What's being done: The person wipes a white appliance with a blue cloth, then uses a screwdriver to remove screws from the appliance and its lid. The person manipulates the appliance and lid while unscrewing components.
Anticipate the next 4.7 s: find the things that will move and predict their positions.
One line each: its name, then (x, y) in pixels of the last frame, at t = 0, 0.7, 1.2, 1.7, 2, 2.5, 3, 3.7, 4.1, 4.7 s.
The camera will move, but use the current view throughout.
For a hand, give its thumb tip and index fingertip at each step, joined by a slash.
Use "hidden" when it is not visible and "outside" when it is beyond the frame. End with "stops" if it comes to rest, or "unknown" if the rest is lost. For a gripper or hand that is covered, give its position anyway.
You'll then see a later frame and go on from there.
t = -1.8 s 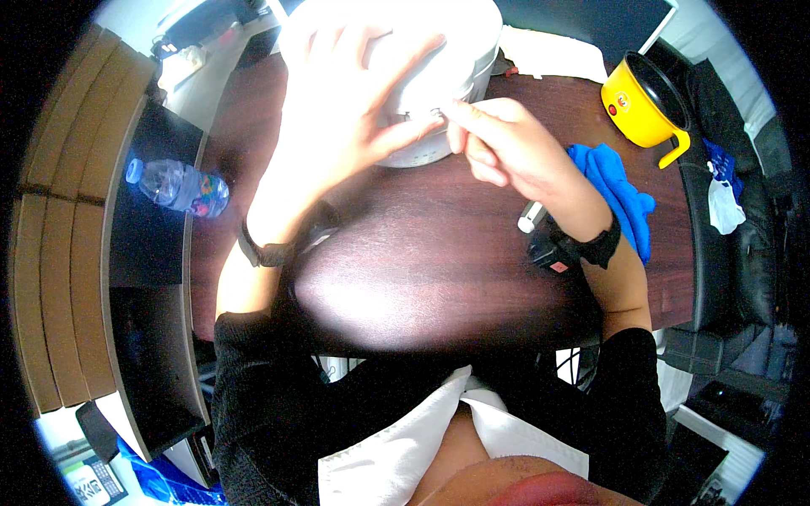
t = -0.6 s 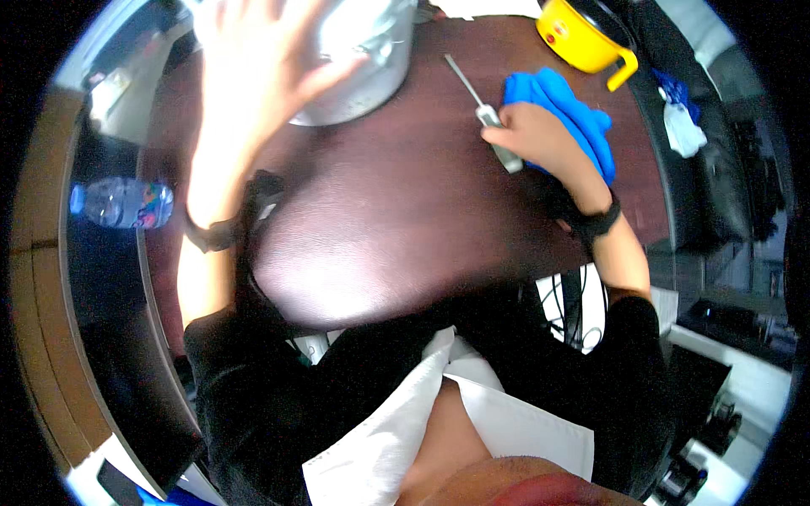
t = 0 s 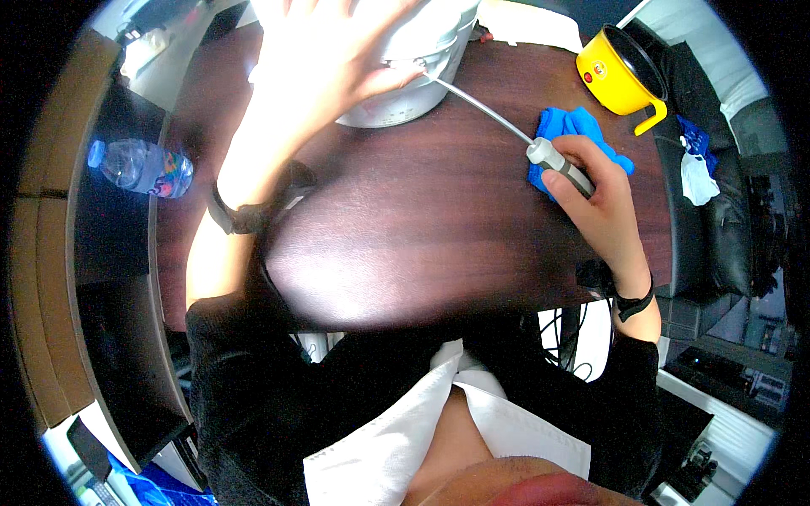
grey-handled screwdriver: (532, 144) (536, 140) (539, 138) (533, 142) (530, 161) (570, 159) (576, 131) (524, 114) (523, 113) (530, 115)
small silver screw: (425, 73) (425, 73) (425, 73) (436, 65) (428, 82) (487, 100) (546, 77) (460, 64) (461, 65) (523, 162)
left hand: (418, 66)/outside (412, 65)/outside (411, 64)/outside (391, 69)/outside (400, 70)/outside (467, 66)/(500, 3) (471, 65)/(507, 1) (444, 64)/outside (446, 69)/outside (442, 68)/outside
right hand: (543, 174)/(550, 152) (549, 174)/(564, 145) (554, 172)/(566, 142) (540, 174)/(553, 151) (539, 194)/(552, 168) (582, 178)/(591, 157) (566, 147)/(571, 136) (517, 119)/(532, 130) stops

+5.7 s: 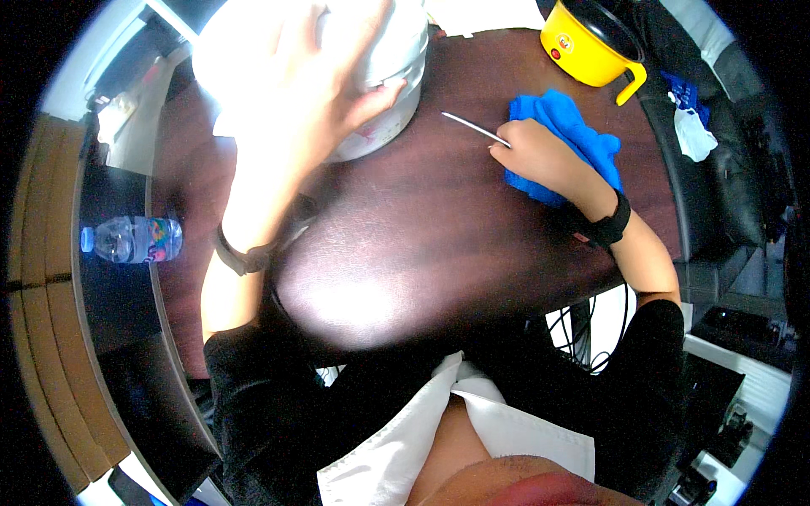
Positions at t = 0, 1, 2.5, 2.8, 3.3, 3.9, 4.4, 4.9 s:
grey-handled screwdriver: (505, 143) (480, 130) (467, 45) (480, 94) (448, 190) (456, 166) (476, 160) (469, 168)
small silver screw: (374, 208) (374, 208) (374, 208) (374, 208) (374, 208) (383, 172) (389, 177) (391, 172)
left hand: (374, 86)/outside (393, 87)/outside (374, 46)/(375, 38) (361, 52)/(360, 35) (380, 42)/(380, 35) (379, 54)/(373, 38) (363, 68)/(384, 45) (358, 69)/(387, 50)
right hand: (492, 145)/(508, 151) (464, 130)/(488, 133) (430, 47)/(425, 73) (443, 108)/(469, 114) (428, 204)/(463, 196) (440, 176)/(484, 183) (455, 166)/(494, 172) (449, 174)/(487, 179)

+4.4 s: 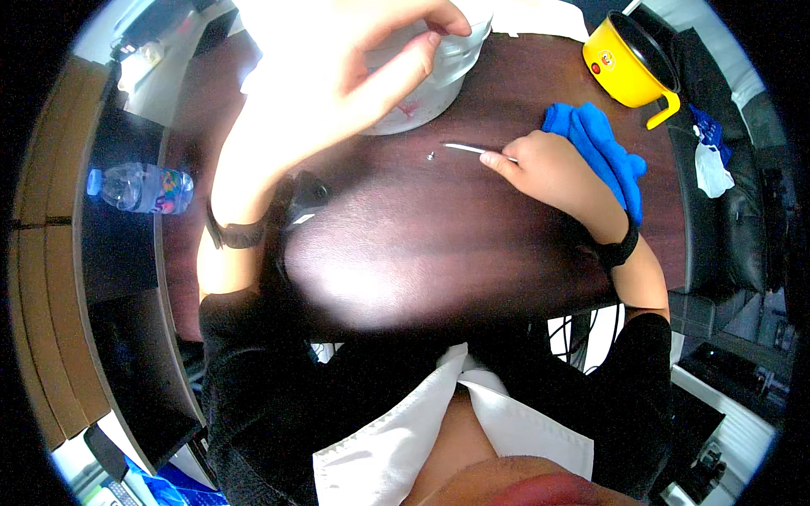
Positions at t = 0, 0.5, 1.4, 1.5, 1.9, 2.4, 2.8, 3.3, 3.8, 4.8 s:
grey-handled screwdriver: (504, 156) (494, 163) (511, 160) (511, 165) (520, 149) (530, 125) (535, 107) (512, 93) (512, 105) (518, 94)
small silver screw: (430, 156) (429, 152) (458, 150) (458, 155) (463, 123) (497, 53) (506, 10) (430, 3) (439, 19) (431, 6)
left hand: (420, 42)/(445, 23) (414, 42)/(447, 29) (441, 63)/(443, 51) (443, 64)/(444, 51) (441, 87)/(451, 58) (447, 100)/(441, 68) (443, 53)/(465, 40) (332, 15)/(439, 9) (344, 13)/(460, 18) (370, 32)/(404, 37)
right hand: (483, 159)/(518, 171) (474, 166)/(510, 176) (494, 162)/(527, 174) (491, 165)/(526, 177) (507, 151)/(541, 175) (509, 122)/(541, 158) (514, 103)/(528, 132) (487, 93)/(502, 122) (491, 108)/(497, 131) (497, 98)/(481, 102)

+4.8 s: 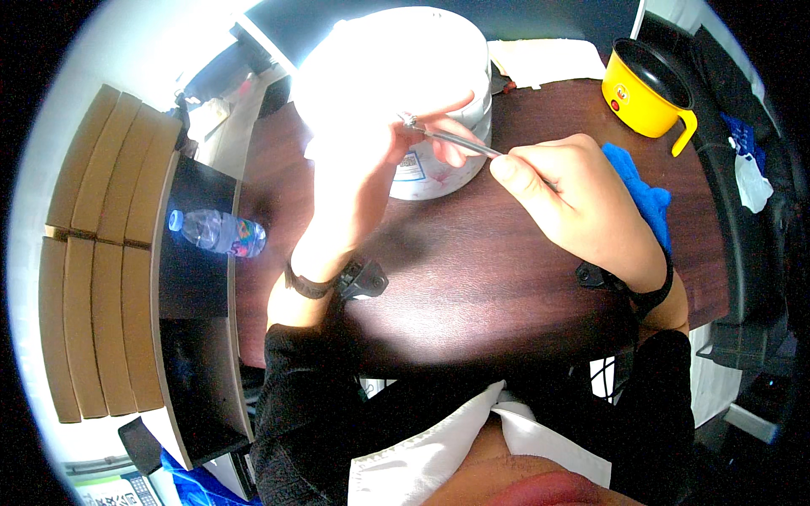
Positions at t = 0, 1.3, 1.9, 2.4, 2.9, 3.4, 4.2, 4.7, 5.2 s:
grey-handled screwdriver: (509, 161) (537, 165) (524, 184) (523, 196) (528, 190) (528, 187) (533, 185) (530, 185) (538, 171)
small silver screw: (408, 120) (473, 130) (478, 128) (479, 133) (478, 131) (476, 130) (485, 127) (483, 130) (481, 135)
left hand: (386, 130)/(416, 126) (449, 143)/(448, 72) (459, 141)/(449, 75) (460, 140)/(449, 73) (468, 141)/(456, 70) stops
right hand: (487, 169)/(483, 171) (523, 167)/(557, 194) (515, 167)/(538, 224) (515, 177)/(535, 236) (518, 175)/(544, 231) (517, 167)/(550, 224) (523, 167)/(552, 222) (520, 170)/(547, 223) (515, 168)/(547, 195)

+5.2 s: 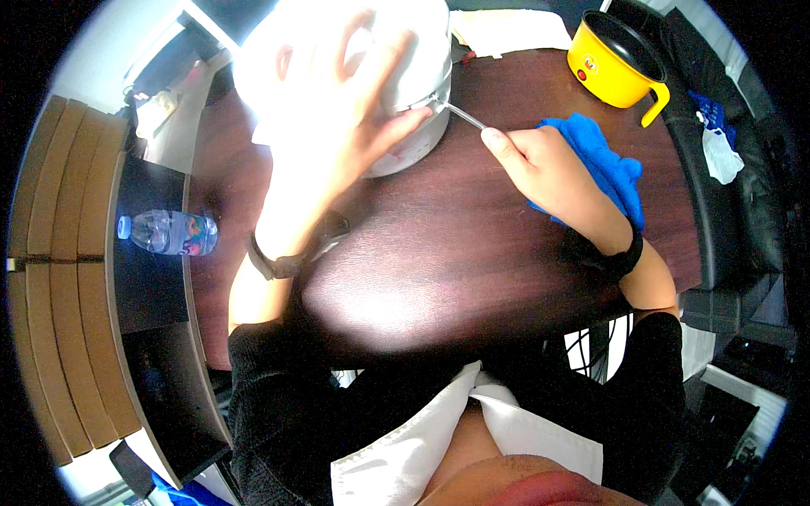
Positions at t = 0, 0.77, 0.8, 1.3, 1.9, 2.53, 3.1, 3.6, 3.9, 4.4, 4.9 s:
grey-handled screwdriver: (504, 140) (485, 165) (483, 166) (500, 143) (509, 137) (482, 170) (512, 140) (525, 126) (497, 158) (516, 145) (514, 131)
right hand: (479, 137)/(513, 166) (470, 142)/(501, 203) (469, 143)/(501, 205) (478, 135)/(511, 174) (490, 134)/(528, 166) (469, 143)/(501, 210) (489, 138)/(523, 170) (497, 126)/(542, 149) (483, 135)/(518, 196) (492, 141)/(526, 179) (495, 130)/(533, 157)

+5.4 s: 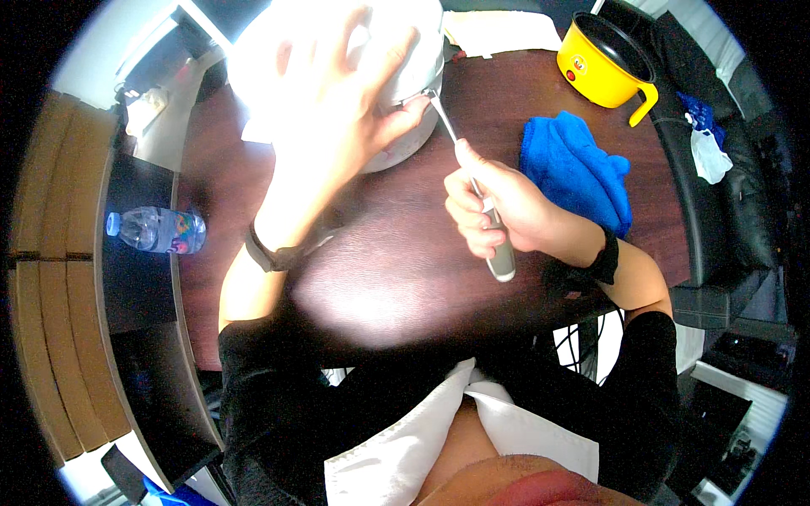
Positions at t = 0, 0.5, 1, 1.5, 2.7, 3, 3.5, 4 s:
grey-handled screwdriver: (468, 168) (495, 149) (498, 133) (498, 126) (495, 135) (495, 128) (455, 177) (496, 130)
left hand: (416, 98)/(413, 31) (410, 102)/(402, 35) (405, 104)/(398, 35) (400, 104)/(395, 35) (414, 99)/(414, 33) (411, 100)/(410, 33) (405, 100)/(402, 34) (415, 97)/(414, 33)
right hand: (458, 138)/(485, 206) (476, 139)/(508, 190) (476, 131)/(513, 161) (479, 125)/(520, 149) (475, 136)/(508, 162) (474, 128)/(509, 156) (445, 144)/(467, 212) (476, 127)/(505, 155)

